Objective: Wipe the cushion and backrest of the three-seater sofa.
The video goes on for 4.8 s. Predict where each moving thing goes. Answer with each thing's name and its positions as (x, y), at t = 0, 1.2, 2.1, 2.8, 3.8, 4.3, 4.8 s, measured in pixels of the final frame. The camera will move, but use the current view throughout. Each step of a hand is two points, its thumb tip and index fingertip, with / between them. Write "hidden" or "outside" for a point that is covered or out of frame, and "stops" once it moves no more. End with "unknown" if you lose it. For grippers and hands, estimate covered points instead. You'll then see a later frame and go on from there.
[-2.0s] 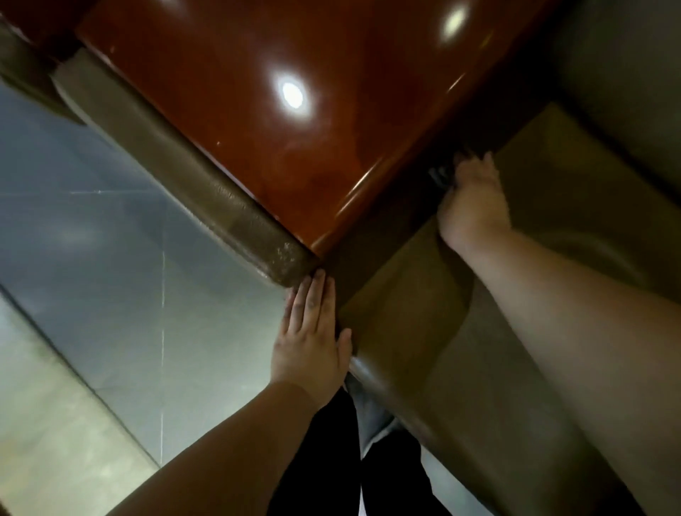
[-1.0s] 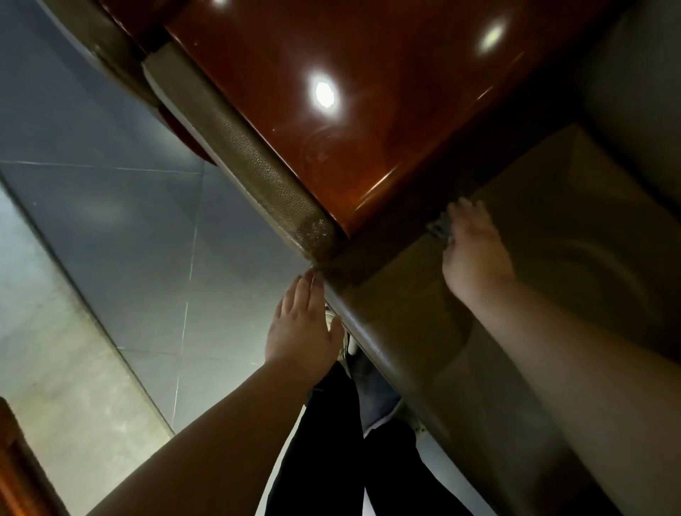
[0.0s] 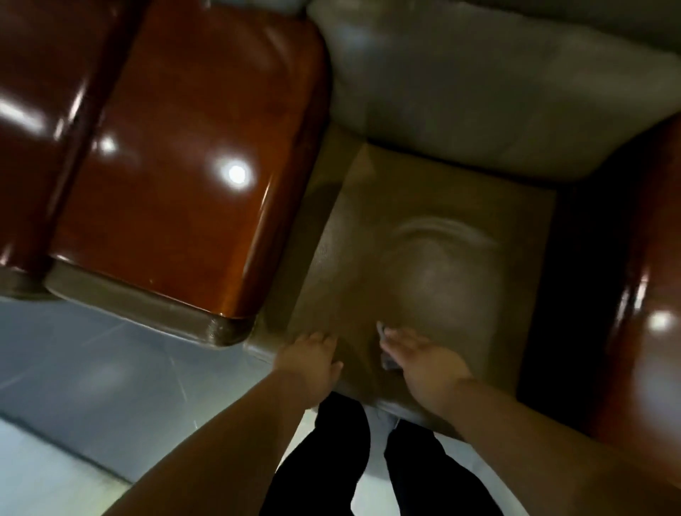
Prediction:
small gray cleaning cloth: (387, 353) (409, 148) outside outside outside outside outside
left hand: (342, 359)/(332, 333) (213, 55)/(234, 36) outside outside outside outside outside
right hand: (406, 362)/(380, 332) (414, 158)/(401, 164) outside outside outside outside outside

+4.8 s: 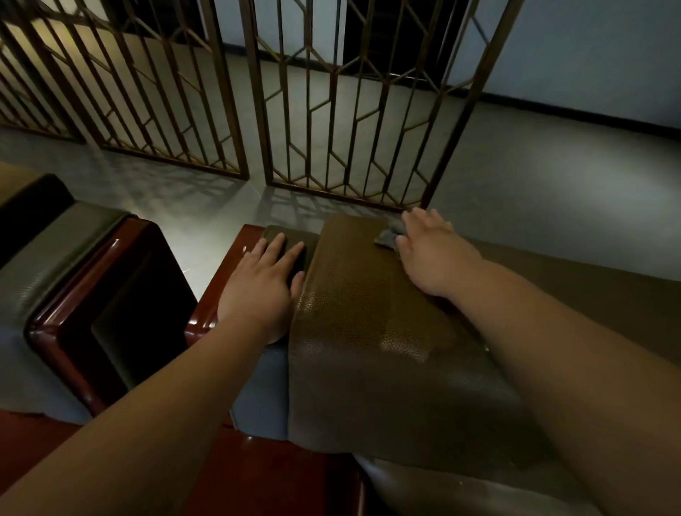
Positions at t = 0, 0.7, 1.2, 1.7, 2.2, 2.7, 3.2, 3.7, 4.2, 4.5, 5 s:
small gray cleaning cloth: (389, 236) (337, 301) (369, 338) (445, 346) (428, 296) (451, 276) (520, 320) outside outside (597, 355) (659, 356)
left hand: (303, 267)/(299, 237) (304, 267)/(299, 237) (303, 267)/(299, 239) (393, 272)/(373, 236) (413, 291)/(400, 259) (411, 297)/(399, 269) (428, 294)/(406, 260) (552, 313)/(525, 273) (546, 314)/(517, 277) (548, 316)/(515, 279) (645, 329)/(596, 279)
right hand: (398, 238)/(405, 210) (341, 303)/(335, 258) (379, 355)/(374, 300) (449, 373)/(453, 319) (431, 305)/(430, 265) (464, 284)/(461, 248) (534, 336)/(539, 294) outside outside (615, 378)/(603, 334) (676, 373)/(666, 329)

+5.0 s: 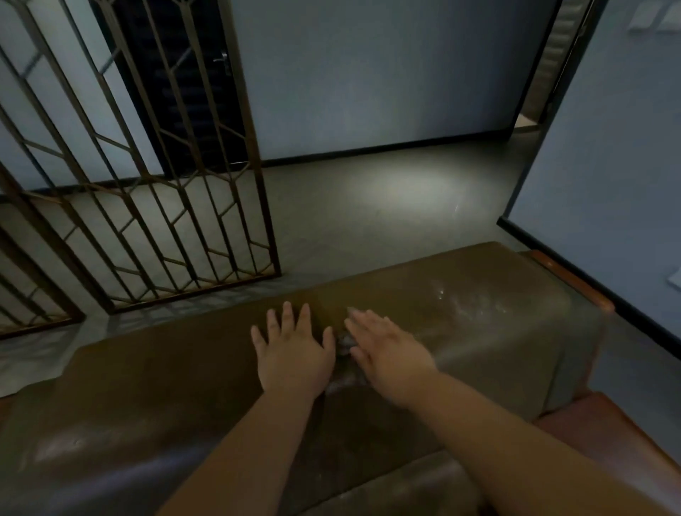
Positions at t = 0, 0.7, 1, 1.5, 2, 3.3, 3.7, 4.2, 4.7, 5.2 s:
small gray cleaning cloth: (347, 337) (371, 276) (395, 296) (447, 304) (503, 279) (453, 263) (457, 297) (473, 312) (496, 336) (527, 318)
left hand: (329, 324)/(304, 300) (324, 327)/(305, 305) (325, 327)/(305, 306) (337, 318)/(310, 297) (424, 302)/(399, 277) (423, 300)/(399, 275) (421, 302)/(399, 278) (426, 300)/(404, 278) (466, 316)/(458, 283) (477, 328)/(480, 292)
right hand: (353, 345)/(349, 315) (374, 274)/(379, 263) (403, 295)/(399, 274) (457, 304)/(455, 281) (510, 280)/(512, 264) (460, 261)/(458, 255) (467, 301)/(454, 283) (482, 325)/(484, 298) (488, 341)/(526, 339) (526, 326)/(550, 310)

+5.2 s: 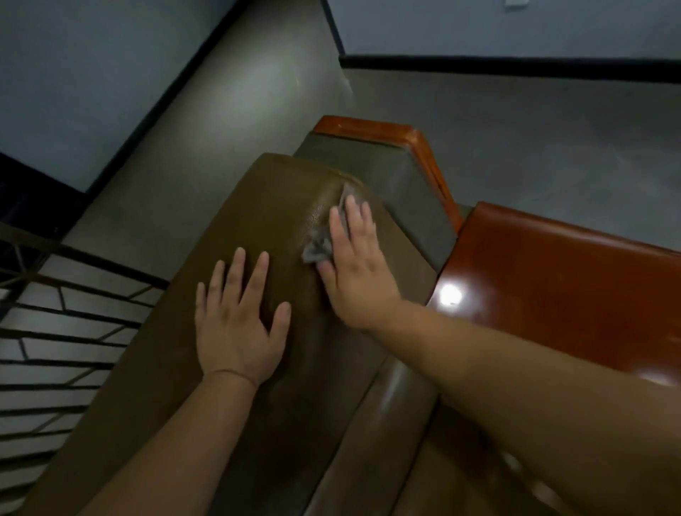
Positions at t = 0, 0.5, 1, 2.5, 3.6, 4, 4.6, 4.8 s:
small gray cleaning cloth: (321, 244) (345, 243) (366, 266) (427, 275) (217, 457) (289, 382) (227, 429) (247, 370)
left hand: (280, 300)/(257, 254) (279, 296)/(258, 251) (321, 308)/(320, 255) (341, 289)/(333, 227) (233, 416)/(225, 361) (222, 420)/(220, 361) (203, 427)/(219, 363) (205, 424)/(221, 363)
right hand: (323, 257)/(340, 211) (341, 257)/(366, 221) (362, 281)/(386, 247) (415, 280)/(440, 272) (211, 478)/(235, 423) (274, 402)/(312, 360) (232, 447)/(241, 396) (245, 390)/(265, 340)

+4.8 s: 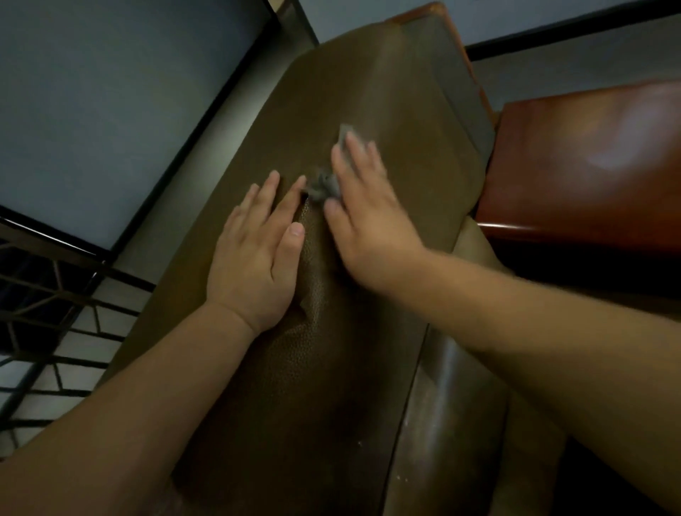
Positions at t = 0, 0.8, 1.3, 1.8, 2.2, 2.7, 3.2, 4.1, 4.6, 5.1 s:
small gray cleaning cloth: (327, 183) (421, 276) (394, 307) (314, 345) outside outside (248, 467) (332, 479) (380, 397) (358, 432)
left hand: (295, 221)/(299, 179) (330, 248)/(301, 180) (331, 246)/(302, 176) outside/(155, 429) outside outside outside outside/(190, 443) outside/(191, 434) outside/(184, 433)
right hand: (329, 202)/(341, 149) (407, 286)/(435, 262) (377, 319)/(413, 287) (319, 341)/(342, 278) (274, 507)/(254, 431) (246, 508)/(232, 418) (249, 478)/(247, 403) (332, 479)/(354, 413) (391, 417)/(411, 360) (365, 459)/(388, 393)

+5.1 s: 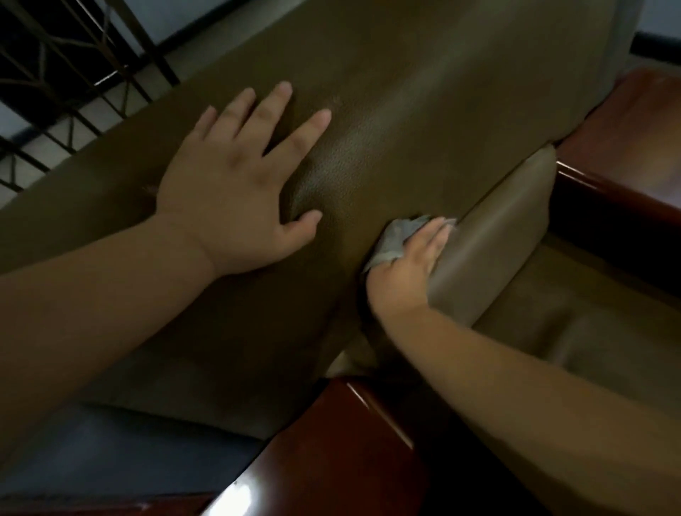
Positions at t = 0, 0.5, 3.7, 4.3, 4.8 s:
small gray cleaning cloth: (398, 237) (336, 205) (300, 343) (387, 304) (429, 252)
left hand: (317, 212)/(318, 106) (219, 264)/(220, 170) (195, 322)/(164, 233) (398, 188)/(429, 104) (394, 176)/(418, 104)
right hand: (396, 256)/(438, 220) (322, 206)/(385, 157) (317, 310)/(337, 333) (405, 271)/(442, 245) (427, 263)/(462, 223)

